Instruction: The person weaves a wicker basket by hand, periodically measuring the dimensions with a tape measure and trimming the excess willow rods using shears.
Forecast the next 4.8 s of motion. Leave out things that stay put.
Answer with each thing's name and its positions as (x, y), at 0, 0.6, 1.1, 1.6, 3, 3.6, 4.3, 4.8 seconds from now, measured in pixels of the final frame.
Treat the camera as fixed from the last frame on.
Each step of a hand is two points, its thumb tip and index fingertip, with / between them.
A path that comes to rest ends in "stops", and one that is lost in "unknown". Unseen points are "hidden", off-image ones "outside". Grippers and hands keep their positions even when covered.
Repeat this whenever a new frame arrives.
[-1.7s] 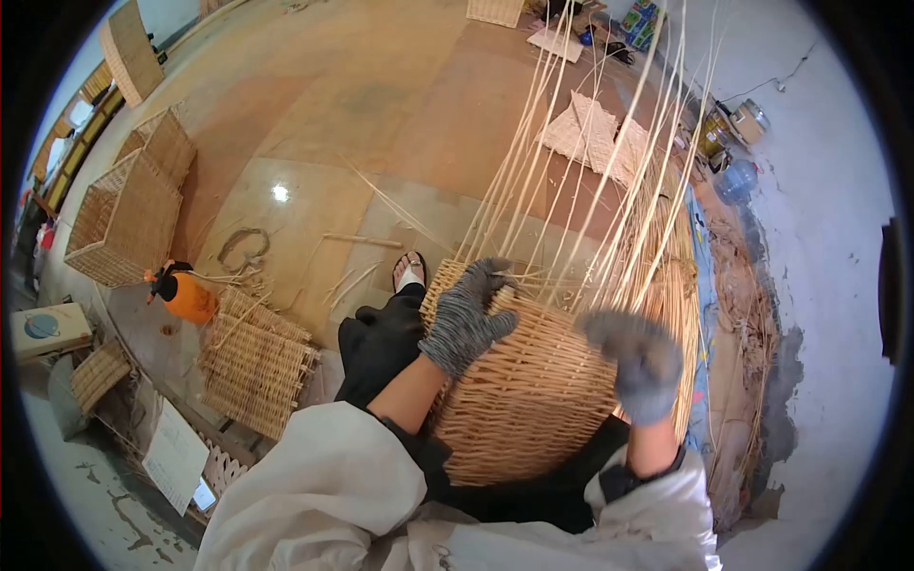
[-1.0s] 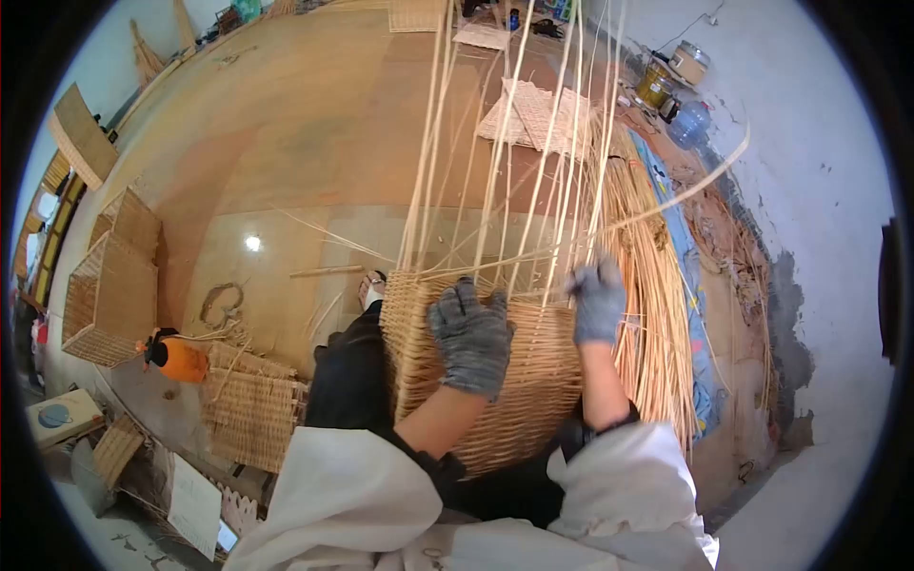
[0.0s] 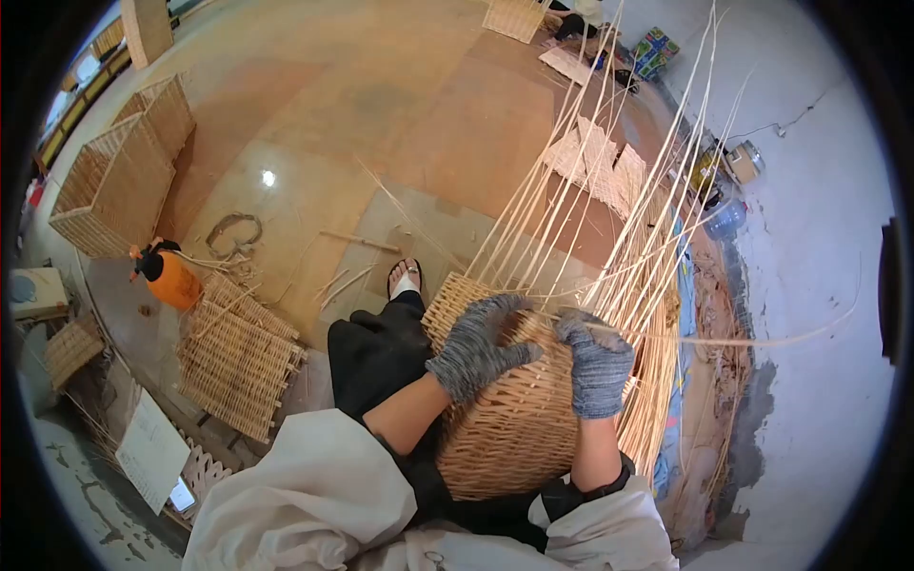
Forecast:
unfinished wicker basket: (511, 393) (514, 397) (537, 405) (544, 407) (501, 386) (516, 399) (542, 411) (548, 415)
thin willow weaving strand: (700, 341) (666, 400) (648, 346) (602, 316) (659, 335) (634, 324) (632, 331) (664, 361)
left hand: (537, 353)/(527, 306) (536, 327)/(534, 319) (542, 326)/(528, 322) (595, 387)/(597, 346) (538, 361)/(512, 300) (541, 344)/(530, 313) (539, 330)/(518, 317) (537, 335)/(515, 312)
right hand: (567, 320)/(567, 313) (574, 358)/(571, 344) (630, 293)/(646, 274) (625, 301)/(652, 267) (566, 342)/(568, 335) (568, 336)/(566, 331) (632, 310)/(630, 300) (656, 377)/(663, 367)

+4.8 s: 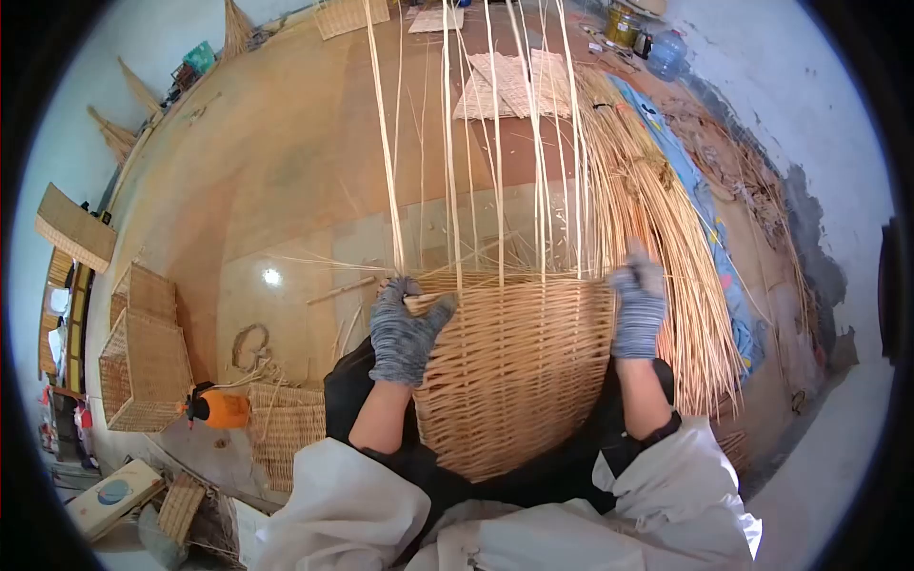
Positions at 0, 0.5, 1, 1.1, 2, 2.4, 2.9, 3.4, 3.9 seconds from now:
unfinished wicker basket: (507, 371) (489, 369) (450, 358) (451, 359) (468, 358) (477, 359) (482, 348) stops
thin willow weaving strand: (607, 249) (665, 254) stops
left hand: (448, 304)/(417, 295) (376, 325)/(363, 304) (329, 324)/(317, 306) (330, 321)/(321, 303) (367, 319)/(353, 309) (386, 321)/(357, 298) (512, 267)/(507, 250) (500, 232)/(496, 220) (513, 268)/(510, 244)
right hand: (622, 268)/(624, 252) (582, 336)/(606, 305) (538, 361)/(567, 308) (536, 359)/(564, 315) (558, 348)/(589, 306) (557, 331)/(580, 296) (560, 337)/(583, 297) (556, 335)/(585, 294) (553, 335)/(580, 298)

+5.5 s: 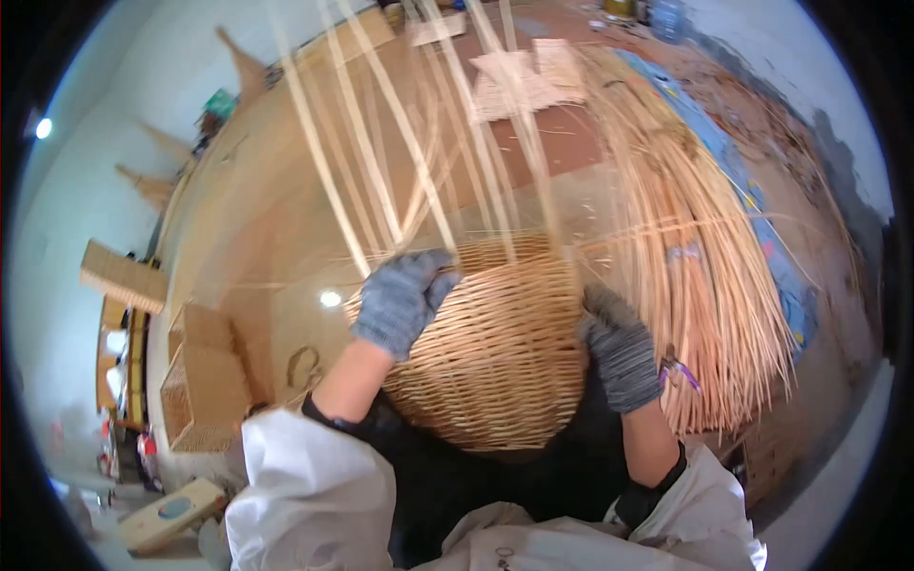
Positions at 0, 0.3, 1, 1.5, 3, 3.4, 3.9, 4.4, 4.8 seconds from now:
unfinished wicker basket: (478, 350) (513, 329) (489, 334) (461, 362) (474, 352) (524, 330) (515, 329) (468, 367) (469, 355)
purple-handled shears: (677, 368) (677, 368) (711, 378) (611, 414) (687, 385) (671, 408) (734, 375) (707, 394) (707, 394)
left hand: (452, 277)/(442, 254) (489, 274)/(482, 259) (476, 293)/(468, 280) (585, 476)/(594, 446) (428, 318)/(400, 288) (432, 309)/(399, 285) (427, 309)/(393, 285) (423, 460)/(401, 434) (399, 557)/(399, 551)
right hand: (592, 317)/(603, 286) (714, 344)/(714, 342) (711, 389)/(704, 394) (570, 424)/(573, 400) (665, 400)/(670, 392) (664, 417)/(680, 416) (711, 390)/(725, 385) (646, 422)/(648, 417) (616, 269)/(616, 270)

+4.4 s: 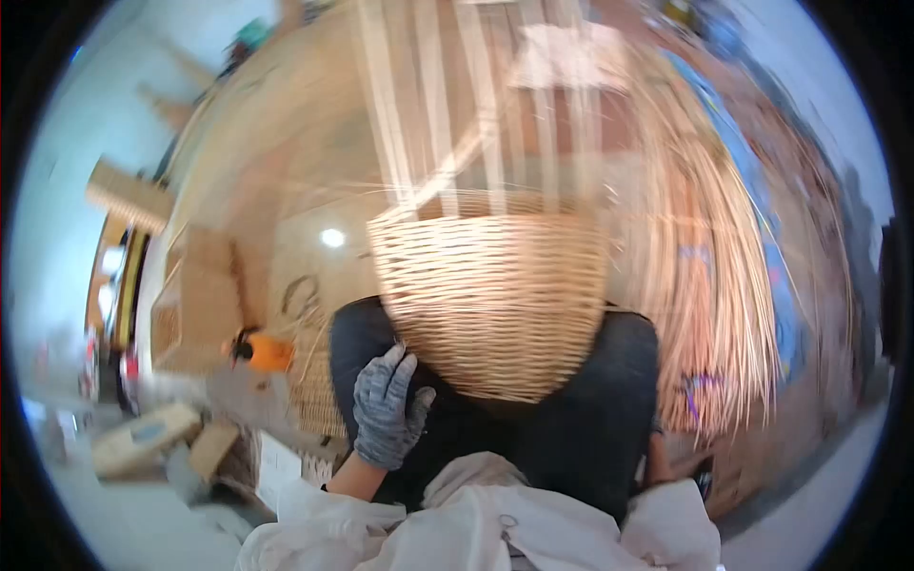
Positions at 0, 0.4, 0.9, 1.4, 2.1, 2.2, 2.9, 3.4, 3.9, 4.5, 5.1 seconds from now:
unfinished wicker basket: (488, 300) (485, 294) (520, 265) (519, 256) (519, 261) (518, 261) (532, 267) (496, 289) (496, 289) (506, 297) (508, 295)
long willow rod: hidden hidden hidden hidden hidden hidden (312, 550) (268, 521) (177, 312) (659, 225) (680, 189)
left hand: (426, 390)/(411, 358) (373, 499)/(373, 494) (423, 532)/(422, 532) (392, 534)/(398, 536) (392, 548)/(395, 543) (380, 543)/(383, 539) (304, 546)/(303, 542) (359, 477)/(358, 472) (316, 429)/(342, 384) (415, 264)/(414, 249) (471, 213)/(472, 198)
right hand: (631, 406)/(634, 402) (637, 241)/(636, 243) (664, 213)/(666, 226) (651, 210)/(651, 231) (638, 221)/(641, 232) (636, 227)/(640, 235) (632, 234)/(634, 234) (353, 488)/(348, 465) (421, 466)/(413, 460) (688, 224)/(679, 229) (655, 208)/(645, 215)

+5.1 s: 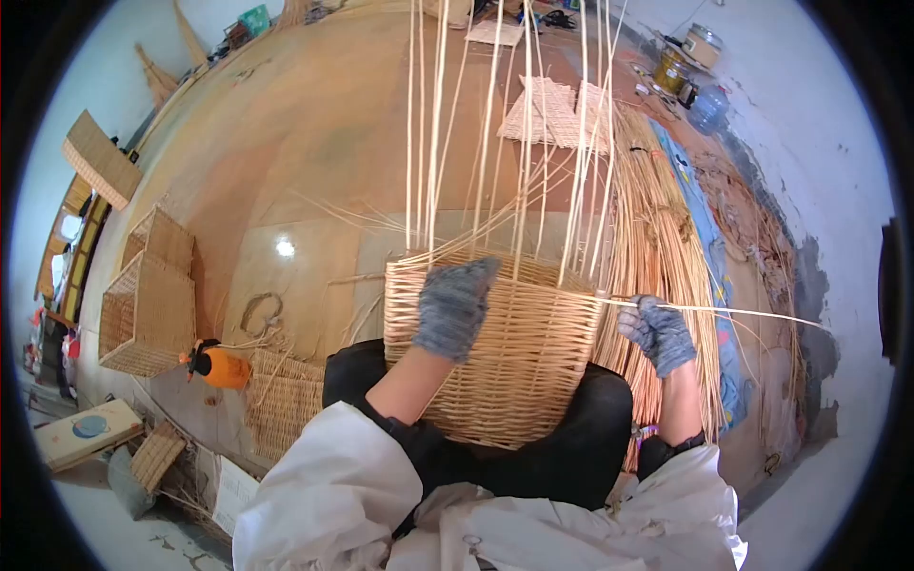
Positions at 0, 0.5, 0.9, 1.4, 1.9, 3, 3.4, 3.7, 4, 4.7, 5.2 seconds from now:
long willow rod: (685, 308) (579, 140) (690, 311) (685, 349) (651, 355) stops
left hand: (487, 281)/(487, 265) (531, 270)/(508, 275) (560, 288)/(522, 283) (510, 325)/(481, 286) (498, 301)/(485, 272) (493, 315)/(465, 270) (486, 309)/(449, 271) (496, 312)/(475, 275) (547, 314)/(532, 277) (513, 304)/(498, 272) (567, 326)/(560, 280)
right hand: (645, 299)/(635, 301) (568, 158)/(576, 142) (672, 294)/(666, 299) (620, 321)/(605, 333) (559, 240)/(567, 223) (544, 287)/(544, 279) (505, 211)/(508, 200) (568, 279)/(564, 275) (567, 234)/(574, 206) (603, 289)/(609, 271) (633, 278)/(655, 253)

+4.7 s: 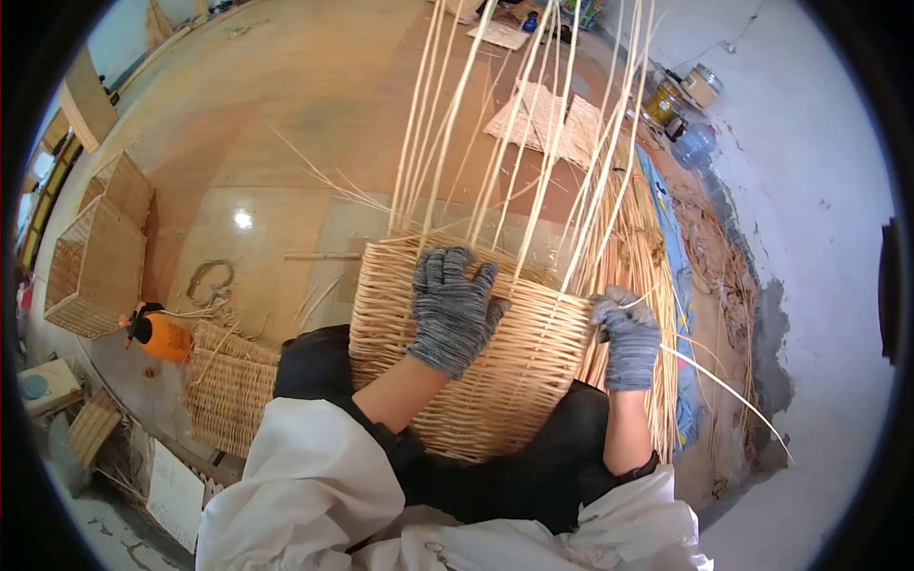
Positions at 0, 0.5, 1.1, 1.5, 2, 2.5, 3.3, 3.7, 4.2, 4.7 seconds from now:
unfinished wicker basket: (471, 350) (468, 347) (462, 353) (479, 352) (459, 351) (523, 339) (477, 393) (460, 388) (458, 369) (468, 367)
long willow rod: (711, 377) (711, 377) (711, 377) (711, 377) (711, 377) outside (700, 413) (701, 29) (709, 253) (709, 253)
left hand: (509, 303)/(498, 266) (569, 334)/(568, 284) (455, 291)/(440, 254) (543, 318)/(535, 272) (593, 343)/(589, 308) (464, 222)/(438, 165) (433, 248)/(429, 233) (449, 291)/(439, 272) (446, 286)/(426, 243) (464, 281)/(446, 247)
right hand: (605, 300)/(611, 282) (634, 292)/(659, 271) (535, 277)/(538, 255) (625, 246)/(644, 218) (629, 407)/(626, 401) (630, 330)/(633, 325) (468, 303)/(475, 279) (418, 281)/(422, 265) (410, 255)/(411, 246) (440, 204)/(444, 197)

